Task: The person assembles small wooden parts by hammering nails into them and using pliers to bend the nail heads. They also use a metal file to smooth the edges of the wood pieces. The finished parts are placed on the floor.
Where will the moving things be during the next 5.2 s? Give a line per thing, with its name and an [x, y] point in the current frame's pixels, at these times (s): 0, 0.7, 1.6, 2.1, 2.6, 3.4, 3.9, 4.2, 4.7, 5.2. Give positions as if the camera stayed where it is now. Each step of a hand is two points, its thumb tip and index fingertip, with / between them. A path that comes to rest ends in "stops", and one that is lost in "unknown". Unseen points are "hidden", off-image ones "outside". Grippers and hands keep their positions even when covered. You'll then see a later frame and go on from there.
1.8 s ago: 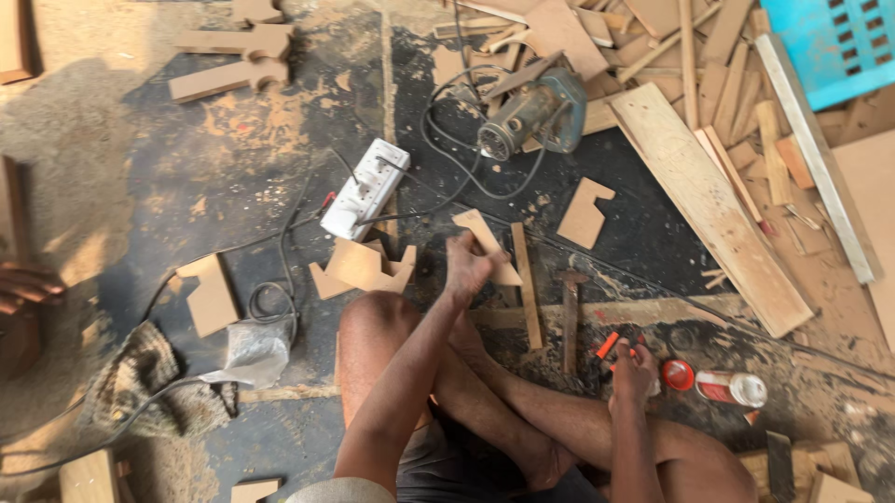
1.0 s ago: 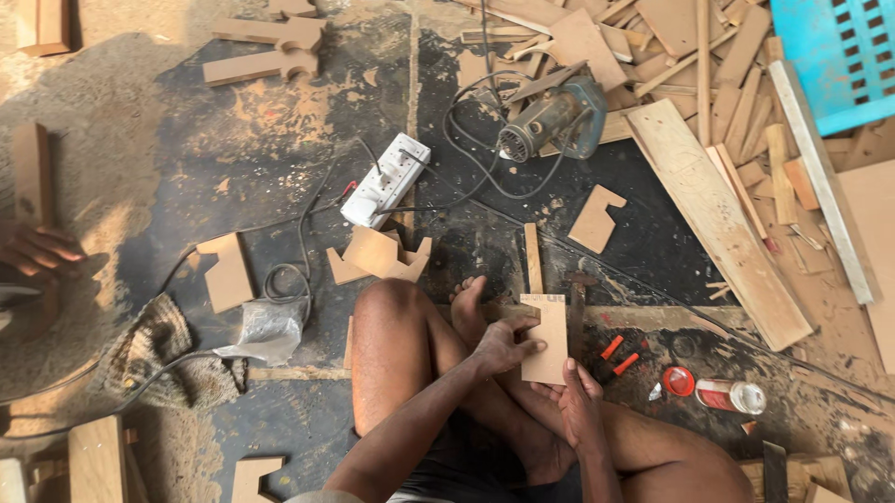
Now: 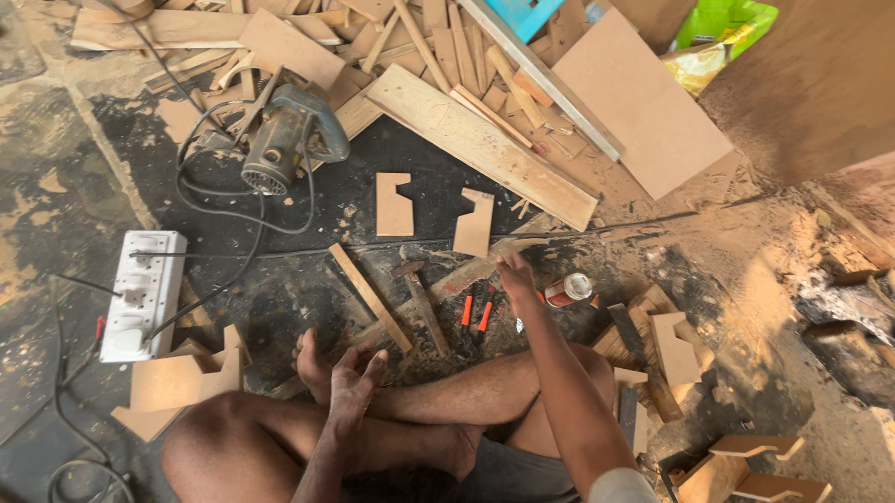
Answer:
notched wooden piece: [168, 381] [198, 358] [233, 356] [350, 379] [380, 437] [345, 442] [329, 445] [330, 443] [330, 447] [376, 414]
notched wooden piece with nails: [168, 384] [199, 361] [232, 357] [349, 379] [380, 437] [338, 441] [323, 444] [323, 441] [322, 446] [370, 415]
metal try square: [628, 416] [628, 416] [628, 416] [628, 416] [628, 416] [628, 416] [628, 416] [628, 416] [628, 416] [619, 445]
left hand: [384, 354]/[378, 344] [175, 389]/[150, 345] [184, 404]/[206, 351] [343, 419]/[341, 364] [371, 478]/[357, 390] [363, 451]/[336, 407] [337, 436]/[334, 412] [342, 440]/[327, 400] [350, 446]/[330, 398] [392, 428]/[364, 367]
right hand: [492, 245]/[499, 241] [466, 319]/[476, 300] [449, 334]/[459, 311] [399, 392]/[390, 377] [403, 421]/[393, 407] [436, 348]/[443, 327] [454, 337]/[469, 321] [453, 329]/[466, 318] [632, 436]/[648, 435] [598, 479]/[630, 488]

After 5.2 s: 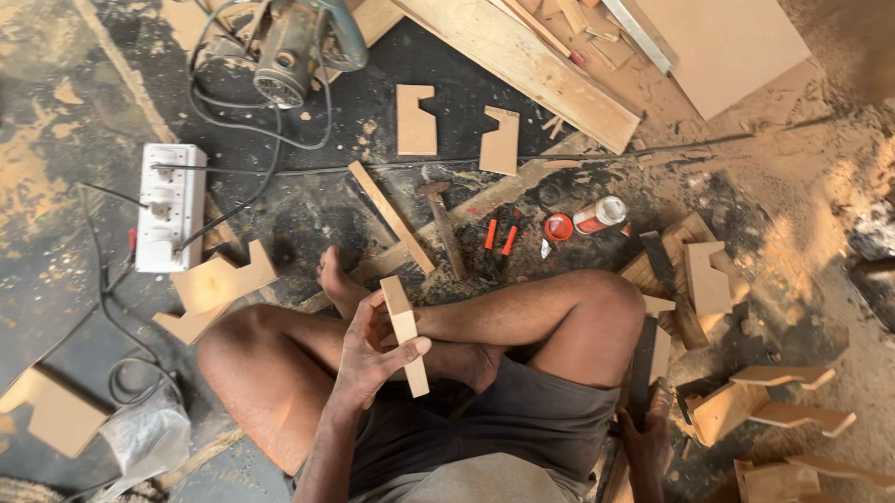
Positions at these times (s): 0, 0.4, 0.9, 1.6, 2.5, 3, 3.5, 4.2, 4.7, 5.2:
notched wooden piece: [407, 335] [404, 304] [401, 312] [409, 322] [403, 332] [460, 369] [461, 355] [459, 357] [441, 297] [471, 173]
notched wooden piece with nails: [401, 335] [404, 304] [403, 304] [408, 312] [403, 320] [443, 356] [430, 358] [419, 368] [426, 377] [426, 377]
metal try square: [640, 374] [738, 379] [559, 384] [535, 400] [525, 415] [529, 439] [533, 432] [663, 375] [622, 402] [614, 397]
left hand: [426, 344]/[397, 289] [427, 343]/[376, 280] [424, 354]/[373, 288] [427, 363]/[382, 290] [421, 367]/[369, 303] [446, 382]/[426, 329] [444, 402]/[424, 330] [444, 394]/[428, 326] [463, 321]/[411, 254] [476, 193]/[448, 178]
right hand: [616, 404]/[646, 413] [721, 421]/[717, 432] [640, 428]/[616, 432] [613, 434]/[598, 436] [610, 458]/[595, 459] [582, 461]/[573, 451] [561, 442]/[552, 443] [695, 425]/[677, 411] [633, 415]/[622, 409] [622, 405]/[608, 413]

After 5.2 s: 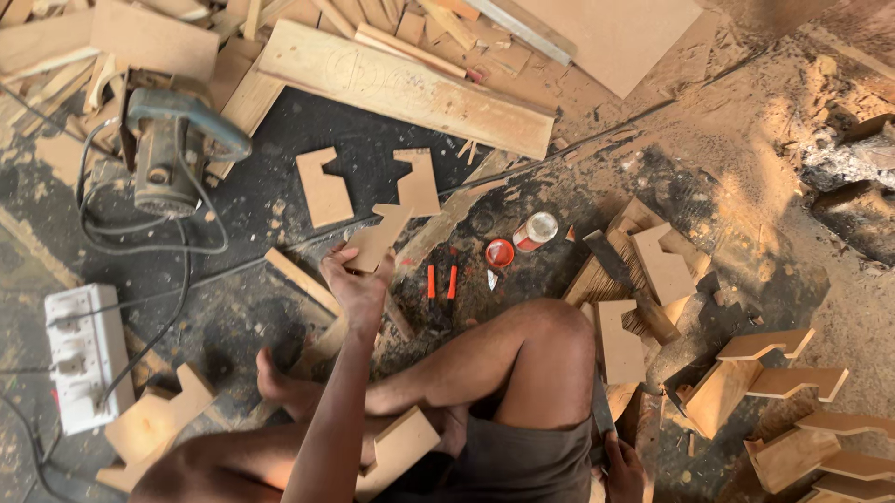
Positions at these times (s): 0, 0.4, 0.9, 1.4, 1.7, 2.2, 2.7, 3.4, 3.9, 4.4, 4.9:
notched wooden template with pencil marks: [418, 182] [418, 182] [422, 172] [453, 204] [498, 297] [538, 425] [519, 457] [517, 442] [510, 441] [504, 442] [497, 425]
notched wooden piece: [378, 238] [407, 177] [422, 170] [453, 199] [497, 297] [534, 437] [519, 470] [515, 456] [508, 453] [504, 453] [496, 435]
metal try square: [601, 415] [596, 396] [599, 406] [601, 415] stops
left hand: [389, 257]/[354, 250] [424, 190]/[395, 188] [446, 197]/[404, 189] [457, 238]/[439, 228] [489, 354]/[472, 315] outside/[509, 446] outside/[503, 483] outside/[504, 472] outside/[500, 471] outside/[495, 476] outside/[488, 465]

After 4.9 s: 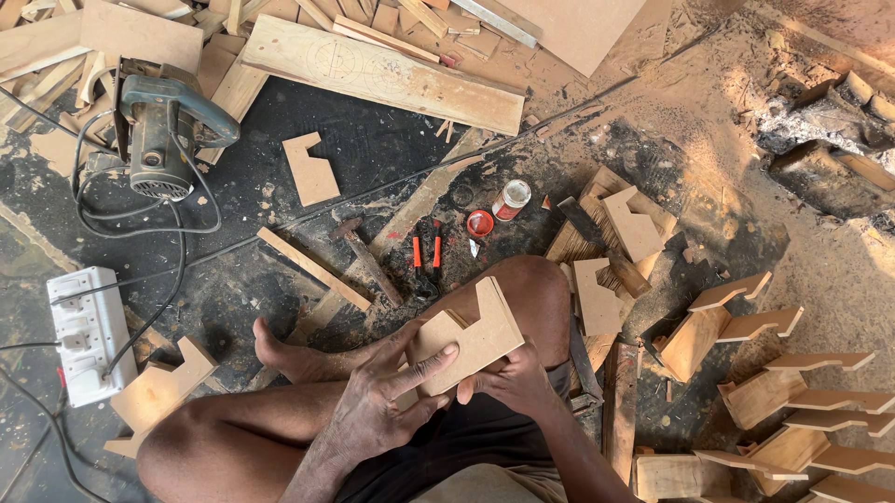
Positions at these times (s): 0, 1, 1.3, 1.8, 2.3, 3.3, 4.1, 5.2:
notched wooden template with pencil marks: [471, 338] [472, 321] [475, 321] [471, 330] [461, 331] [378, 142] hidden hidden
notched wooden piece: [467, 337] [479, 322] [483, 322] [481, 337] [466, 341] [375, 149] stops
notched wooden piece with nails: [406, 400] [406, 400] [406, 400] [406, 400] [406, 400] [406, 400] [406, 400] [403, 372]
left hand: [446, 408]/[459, 353] [451, 394]/[408, 312] [439, 388]/[413, 314] [426, 366]/[414, 323] [420, 365]/[411, 330] [375, 147]/[357, 152] [362, 187]/[350, 184] [382, 364]/[375, 336]
right hand: [459, 388]/[464, 332] [495, 329]/[488, 301] [498, 332]/[491, 309] [491, 350]/[489, 324] [475, 355]/[472, 342] [506, 286]/[505, 261] [512, 280]/[510, 256] [422, 352]/[411, 332]

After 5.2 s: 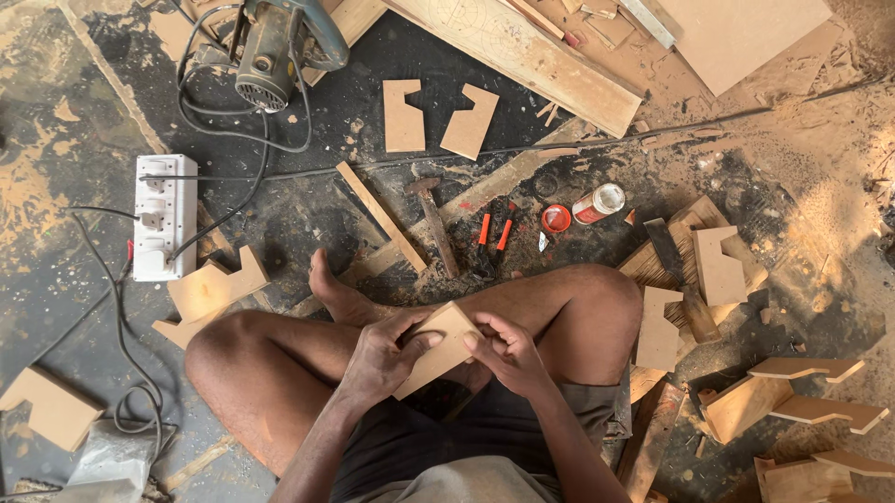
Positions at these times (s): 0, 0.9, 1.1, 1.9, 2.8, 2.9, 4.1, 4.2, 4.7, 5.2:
notched wooden piece with nails: [438, 348] [423, 284] [381, 224] [369, 197] [371, 196] [371, 196] [372, 195] [372, 195] [349, 188] [367, 213]
hammer with wooden handle: [436, 225] [436, 225] [436, 225] [437, 183] [404, 181] [402, 183] [404, 187] [405, 183] [425, 181] [425, 186]
left hand: [436, 338]/[435, 307] [404, 323]/[387, 279] [379, 261]/[350, 228] [348, 228]/[361, 186] [353, 225]/[361, 185] [355, 226]/[361, 185] [355, 225]/[362, 186] [354, 224]/[361, 185] [364, 205]/[315, 181] [343, 210]/[366, 169]
right hand: [474, 337]/[466, 314] [465, 276]/[455, 269] [447, 251]/[458, 232] [442, 223]/[454, 207] [419, 215]/[417, 181] [422, 216]/[419, 183] [424, 222]/[420, 189] [423, 219]/[420, 185] [430, 212]/[447, 185] [430, 215]/[446, 191]

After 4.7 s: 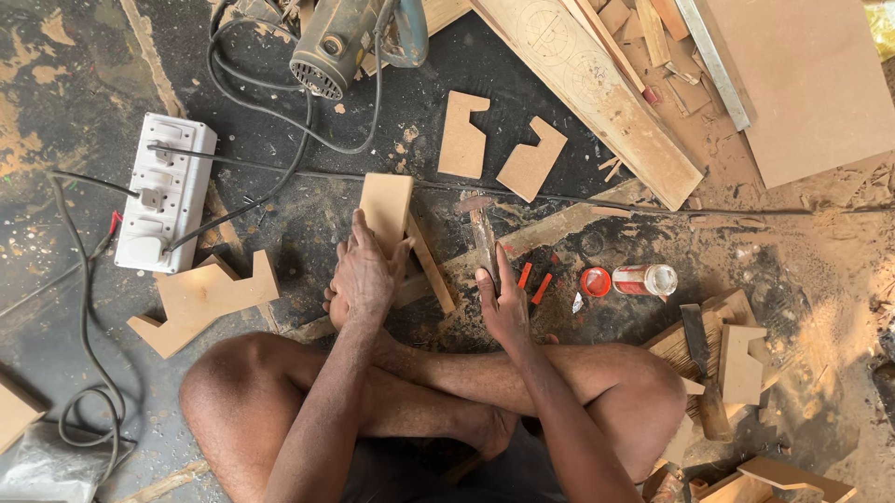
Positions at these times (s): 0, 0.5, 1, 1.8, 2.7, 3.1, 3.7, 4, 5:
notched wooden piece with nails: [385, 212] [400, 245] [408, 235] [418, 233] [419, 233] [418, 233] [419, 232] [419, 231] [419, 245]
hammer with wooden handle: [484, 238] [481, 241] [488, 237] [463, 244] [460, 243] [454, 244] [459, 243] stops
left hand: [406, 245]/[357, 207] [381, 246]/[418, 205] [392, 273]/[386, 209] [413, 276]/[401, 207] [409, 272]/[402, 207] [410, 275]/[399, 208] [414, 278]/[399, 209] [415, 278]/[399, 209] [414, 277]/[394, 241]
right hand: [481, 273]/[502, 244] [479, 274]/[497, 247] [484, 275]/[504, 242] [468, 281]/[477, 246] [467, 280]/[477, 244] [465, 281]/[473, 245] [464, 282]/[474, 246] [466, 280]/[475, 245] [471, 285]/[482, 249]

